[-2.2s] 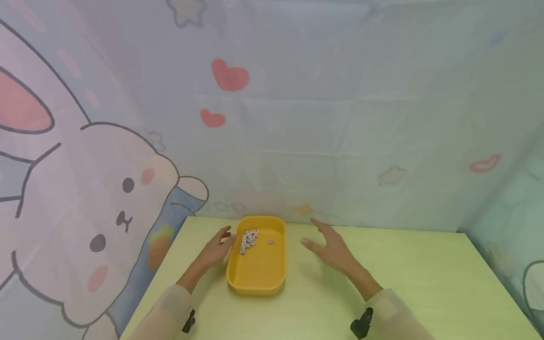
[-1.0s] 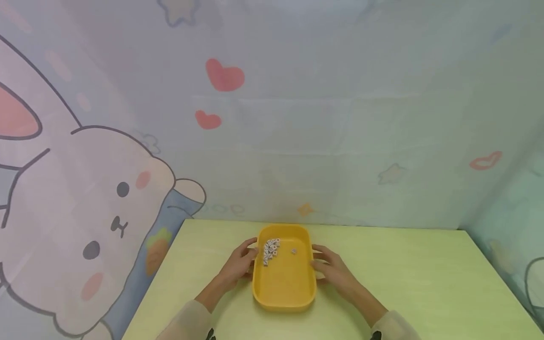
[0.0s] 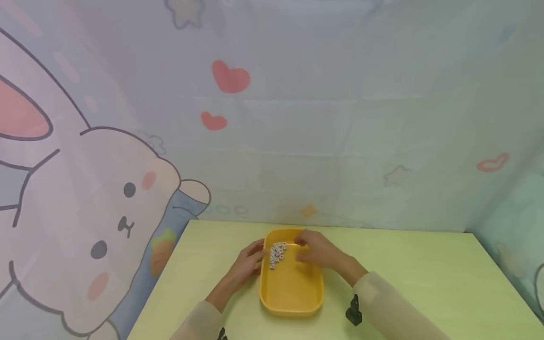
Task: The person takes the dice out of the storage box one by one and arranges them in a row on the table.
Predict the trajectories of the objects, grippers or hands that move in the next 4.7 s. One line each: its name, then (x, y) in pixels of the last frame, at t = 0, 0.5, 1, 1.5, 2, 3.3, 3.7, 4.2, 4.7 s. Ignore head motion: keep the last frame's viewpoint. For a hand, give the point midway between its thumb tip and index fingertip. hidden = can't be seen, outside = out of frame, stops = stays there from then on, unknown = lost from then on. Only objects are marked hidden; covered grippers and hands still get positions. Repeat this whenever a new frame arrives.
small white die: hidden hidden hidden (308, 239) (334, 257) (336, 268) stops
right hand: (293, 244) (298, 251) (297, 252) (303, 237) (328, 252) (270, 258) (269, 262) (275, 255) (319, 237)

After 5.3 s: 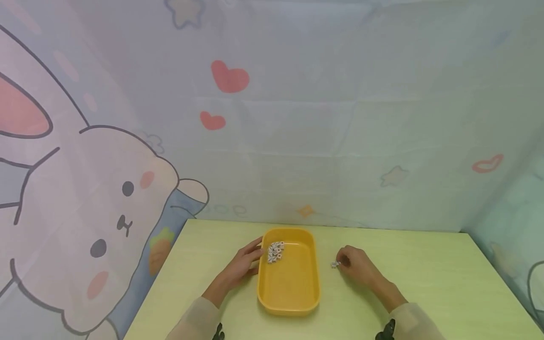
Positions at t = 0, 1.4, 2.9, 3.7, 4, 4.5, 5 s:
small white die: hidden hidden hidden (329, 247) (344, 260) (342, 266) (342, 267)
right hand: (332, 257) (282, 242) (279, 254) (322, 243) (337, 256) (335, 261) (313, 245)

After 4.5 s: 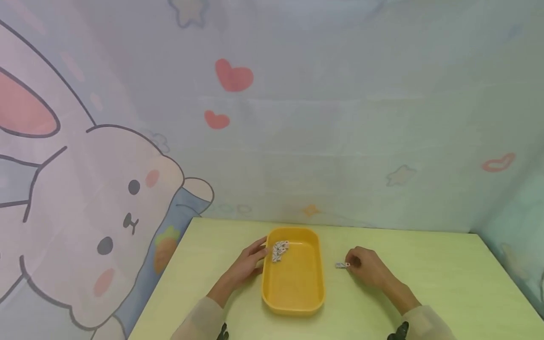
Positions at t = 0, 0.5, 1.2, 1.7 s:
right hand: (341, 259) (318, 243) (275, 248) (277, 253)

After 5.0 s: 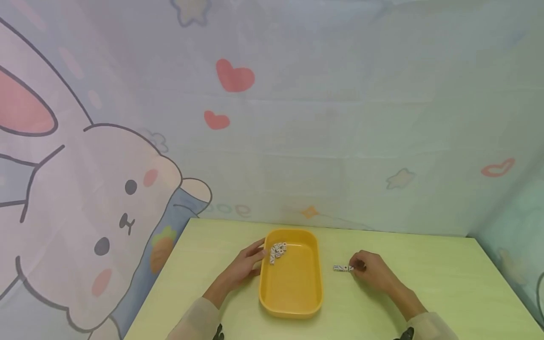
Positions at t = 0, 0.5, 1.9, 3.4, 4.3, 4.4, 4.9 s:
small white die: hidden hidden hidden (279, 267) (356, 269) stops
right hand: (344, 263) (341, 257) (270, 259) (279, 261) (350, 263) (350, 264) (346, 265)

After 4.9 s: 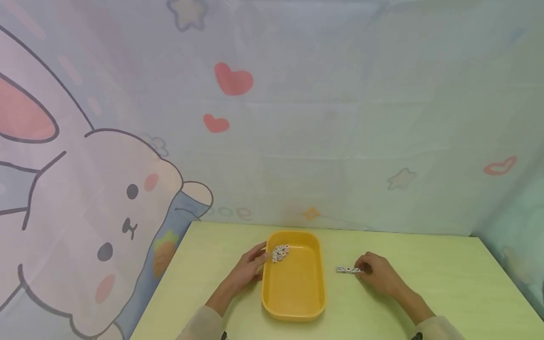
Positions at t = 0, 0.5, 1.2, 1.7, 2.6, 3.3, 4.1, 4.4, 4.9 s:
small white die: hidden hidden hidden hidden hidden (311, 253) (363, 262) stops
right hand: (348, 265) (333, 255) (279, 244) (278, 251) (278, 258) (308, 250) (356, 257) (354, 260) (347, 252)

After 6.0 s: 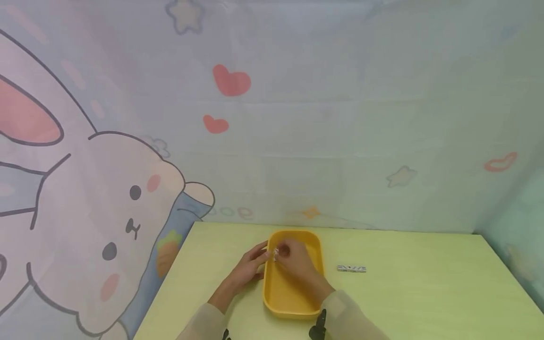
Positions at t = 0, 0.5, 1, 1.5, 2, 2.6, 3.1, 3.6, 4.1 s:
small white die: hidden hidden hidden hidden hidden hidden (277, 261) (307, 246) (360, 254)
right hand: (275, 247) (275, 251) (275, 252) (275, 253) (275, 253) (275, 255) (275, 254) (302, 242) (352, 250)

